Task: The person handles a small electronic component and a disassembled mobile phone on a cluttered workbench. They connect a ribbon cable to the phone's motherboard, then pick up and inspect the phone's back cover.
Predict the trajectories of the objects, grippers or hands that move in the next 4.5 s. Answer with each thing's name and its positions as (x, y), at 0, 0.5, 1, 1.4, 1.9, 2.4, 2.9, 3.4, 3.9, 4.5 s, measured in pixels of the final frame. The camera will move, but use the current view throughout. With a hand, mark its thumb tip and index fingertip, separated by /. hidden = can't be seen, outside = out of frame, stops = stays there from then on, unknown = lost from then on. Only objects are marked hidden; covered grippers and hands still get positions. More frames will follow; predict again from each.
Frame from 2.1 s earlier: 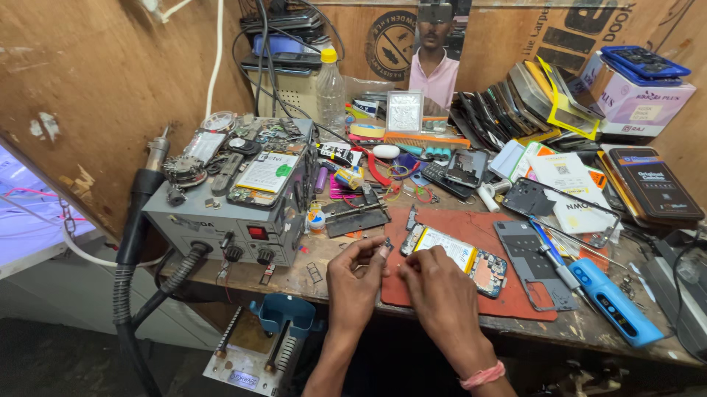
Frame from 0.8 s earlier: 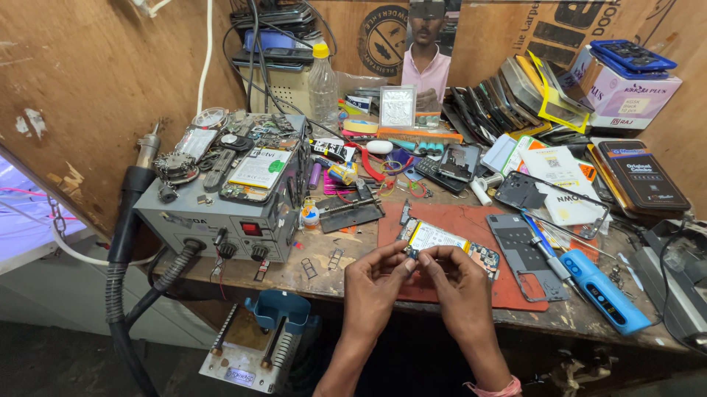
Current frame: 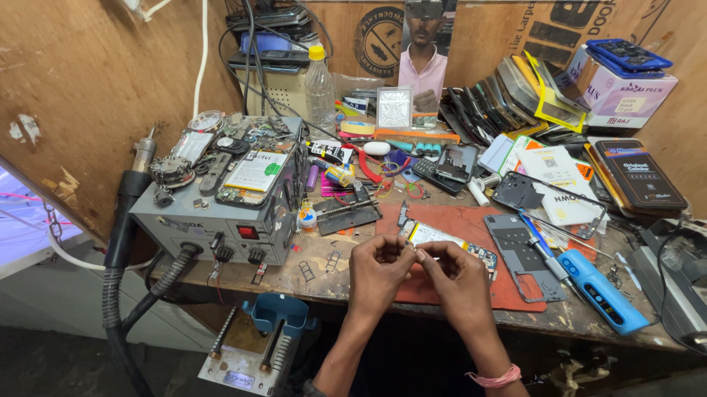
left hand: (414, 246)/(411, 248) (410, 239)/(414, 229) (416, 245)/(418, 234) (414, 243)/(415, 234) (415, 243)/(415, 232) (418, 245)/(416, 236) (413, 241)/(413, 236) stops
right hand: (419, 255)/(419, 251) (427, 247)/(430, 244) (430, 248)/(432, 244) (427, 248)/(427, 244) (427, 247)/(427, 240) (423, 248)/(424, 237) (424, 245)/(424, 242) (419, 248)/(420, 240) (427, 239)/(425, 239) (420, 244)/(418, 240)

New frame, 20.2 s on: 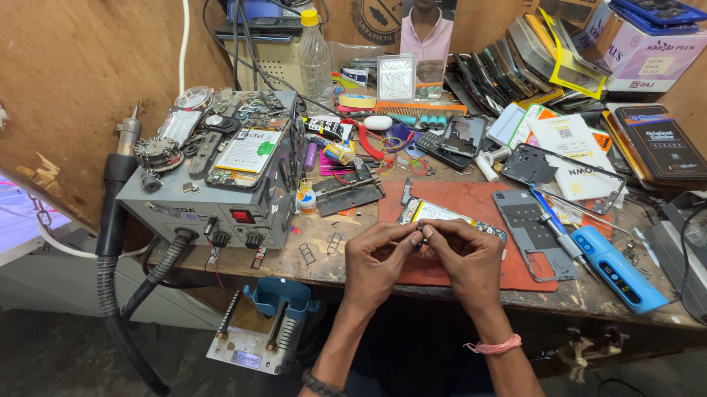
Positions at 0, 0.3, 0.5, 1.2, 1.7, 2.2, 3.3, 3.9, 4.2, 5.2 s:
left hand: (416, 237)/(417, 221) (417, 238)/(417, 222) (416, 239)/(418, 224) (408, 233)/(409, 228) (406, 233)/(403, 230) (408, 232)/(409, 221) stops

